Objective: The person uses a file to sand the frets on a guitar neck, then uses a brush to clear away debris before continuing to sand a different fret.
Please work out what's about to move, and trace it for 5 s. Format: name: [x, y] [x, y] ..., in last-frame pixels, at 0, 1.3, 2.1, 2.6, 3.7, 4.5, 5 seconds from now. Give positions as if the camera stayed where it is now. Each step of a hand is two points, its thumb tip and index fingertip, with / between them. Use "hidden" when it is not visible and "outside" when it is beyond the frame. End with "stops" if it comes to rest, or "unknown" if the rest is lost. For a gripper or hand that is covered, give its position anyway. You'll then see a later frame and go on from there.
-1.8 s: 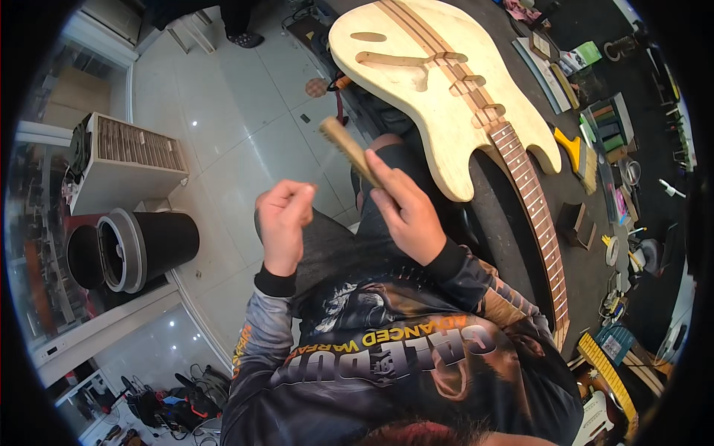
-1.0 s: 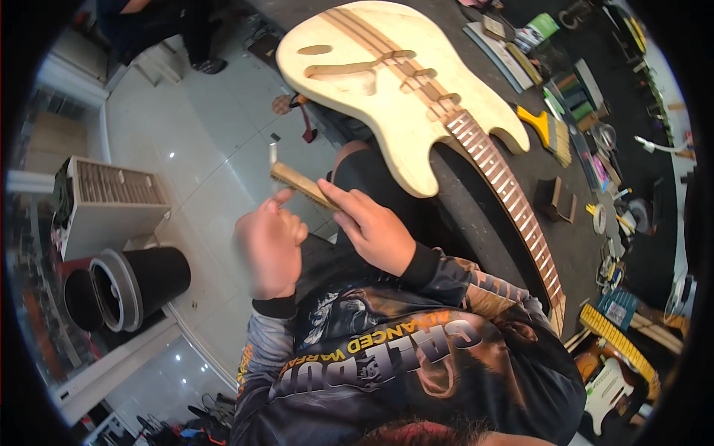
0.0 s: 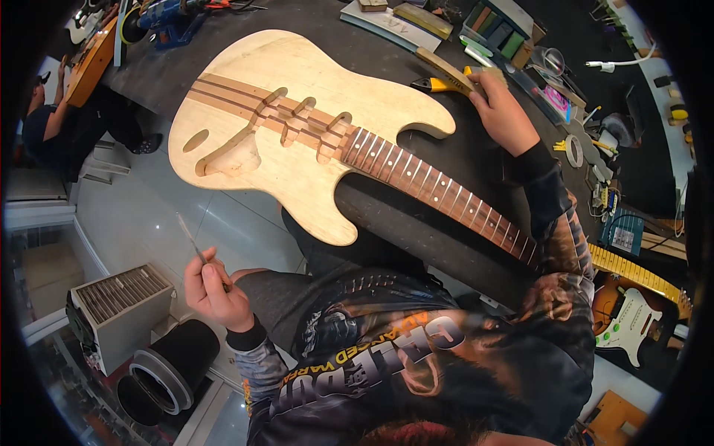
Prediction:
thin metal fret file: [195, 246] [391, 179] [382, 173] [371, 191] [381, 167] [367, 200] [383, 163]
left hand: [203, 264]/[212, 247] [365, 207]/[370, 184] [359, 218]/[376, 176] [347, 233]/[364, 191] [358, 219]/[373, 175] [347, 244]/[361, 203] [361, 217]/[376, 175]
right hand: [470, 88]/[469, 71] [412, 187]/[416, 147] [401, 199]/[398, 159] [396, 208]/[384, 168] [396, 204]/[383, 162] stops

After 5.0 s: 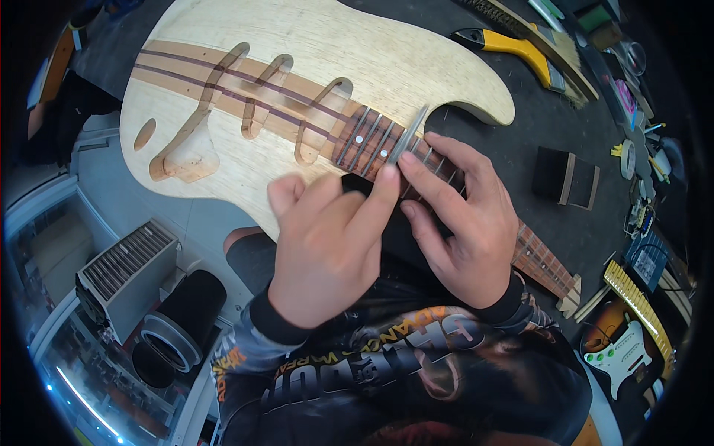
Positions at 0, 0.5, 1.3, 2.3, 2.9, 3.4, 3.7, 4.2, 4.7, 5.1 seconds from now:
thin metal fret file: [400, 149] [392, 167] [384, 188] [396, 165] [402, 144] [385, 187] [399, 156] [368, 204] [399, 148] [404, 142]
left hand: [364, 222]/[388, 171] [351, 230]/[377, 183] [349, 240]/[372, 194] [362, 234]/[388, 177] [361, 227]/[384, 171] [354, 249]/[376, 196] [363, 229]/[389, 175] [344, 258]/[363, 210] [359, 226]/[380, 176] [366, 212]/[392, 162]

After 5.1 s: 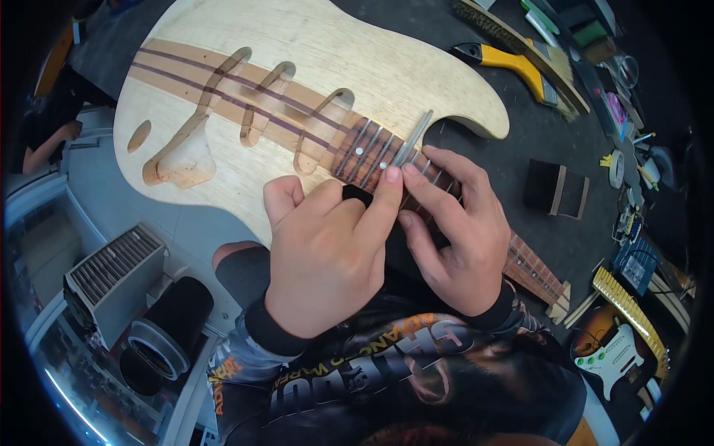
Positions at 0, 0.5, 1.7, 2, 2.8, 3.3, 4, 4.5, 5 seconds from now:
thin metal fret file: [403, 155] [380, 202] [369, 215] [374, 201] [396, 165] [390, 183] [381, 189] [323, 235] [258, 204]
left hand: [363, 223]/[390, 175] [347, 263]/[369, 213] [334, 282]/[353, 239] [340, 264]/[362, 217] [353, 236]/[375, 190] [356, 240]/[379, 199] [348, 250]/[370, 204] [306, 284]/[318, 256] [260, 251]/[251, 221]
right hand: [408, 215]/[404, 169] [410, 217]/[409, 172] [408, 216]/[409, 177] [406, 217]/[406, 177] [414, 211]/[409, 174] [416, 209]/[414, 174] [406, 216]/[406, 177] [412, 213]/[413, 163] [412, 237]/[399, 206]

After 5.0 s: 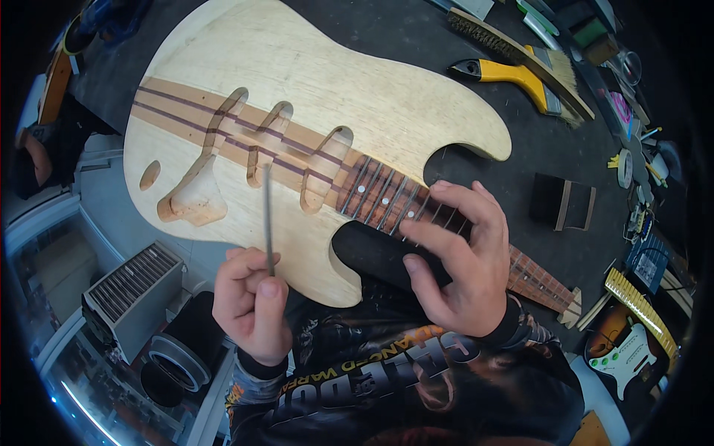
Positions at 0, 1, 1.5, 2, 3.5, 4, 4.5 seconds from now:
thin metal fret file: [269, 235] [368, 235] [365, 234] [382, 209] [375, 222] [390, 184] [382, 211]
left hand: [274, 280]/[264, 252] [345, 281]/[352, 243] [340, 276]/[347, 237] [352, 255]/[364, 209] [342, 273]/[363, 223] [357, 245]/[376, 185] [343, 269]/[367, 215]
right hand: [418, 258]/[403, 233] [415, 244]/[398, 201] [412, 244]/[412, 206] [412, 242]/[412, 203] [412, 243]/[406, 201] stops

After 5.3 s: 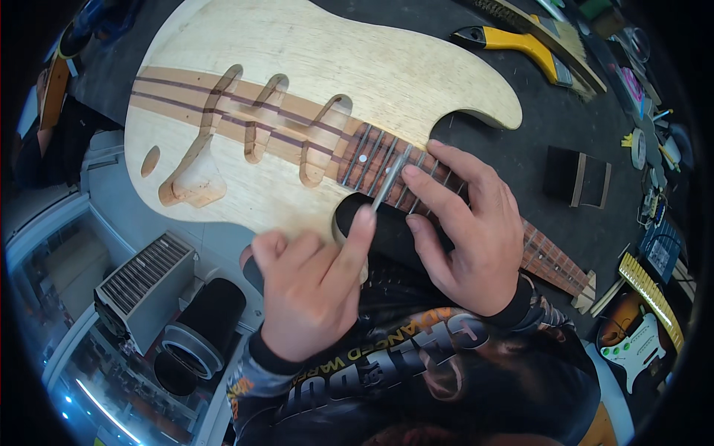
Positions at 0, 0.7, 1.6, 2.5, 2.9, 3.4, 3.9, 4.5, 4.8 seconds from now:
thin metal fret file: [382, 194] [388, 186] [382, 188] [382, 197] [381, 189] [398, 166] [381, 191] [382, 199] [396, 177]
left hand: [349, 255]/[370, 194] [353, 248]/[374, 191] [343, 251]/[365, 194] [342, 262]/[362, 208] [346, 250]/[366, 193] [357, 241]/[381, 177] [349, 254]/[367, 194] [349, 262]/[366, 200] [353, 247]/[379, 182]

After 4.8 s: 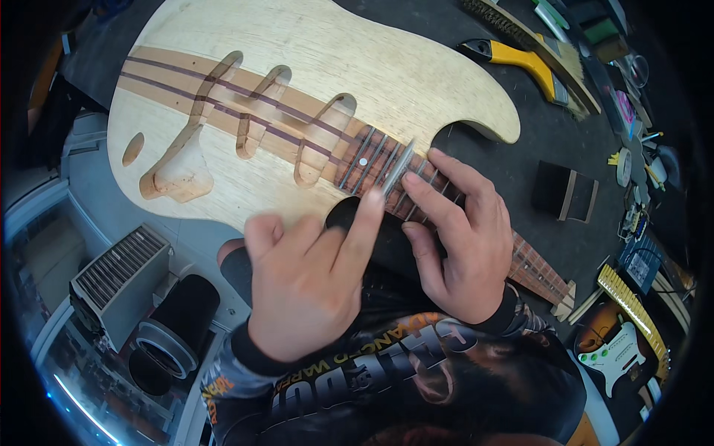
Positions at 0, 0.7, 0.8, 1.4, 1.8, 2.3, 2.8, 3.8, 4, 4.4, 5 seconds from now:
thin metal fret file: [388, 183] [375, 197] [398, 163] [394, 161] [399, 159] [376, 205] [375, 197] [355, 226] [360, 229] [394, 177] [338, 146]
left hand: [340, 252]/[371, 187] [332, 264]/[355, 202] [346, 243]/[376, 175] [351, 230]/[380, 160] [351, 246]/[375, 177] [336, 270]/[356, 211] [333, 266]/[353, 206] [312, 285]/[330, 238] [317, 283]/[338, 236] [341, 250]/[370, 187] [319, 222]/[316, 154]
right hand: [414, 225]/[405, 173] [406, 229]/[396, 177] [411, 226]/[402, 174] [409, 226]/[398, 176] [410, 227]/[401, 174] [412, 224]/[405, 176] [406, 223]/[413, 175] [406, 229]/[420, 183] [407, 229]/[421, 182] [412, 226]/[420, 184] [409, 226]/[422, 172]

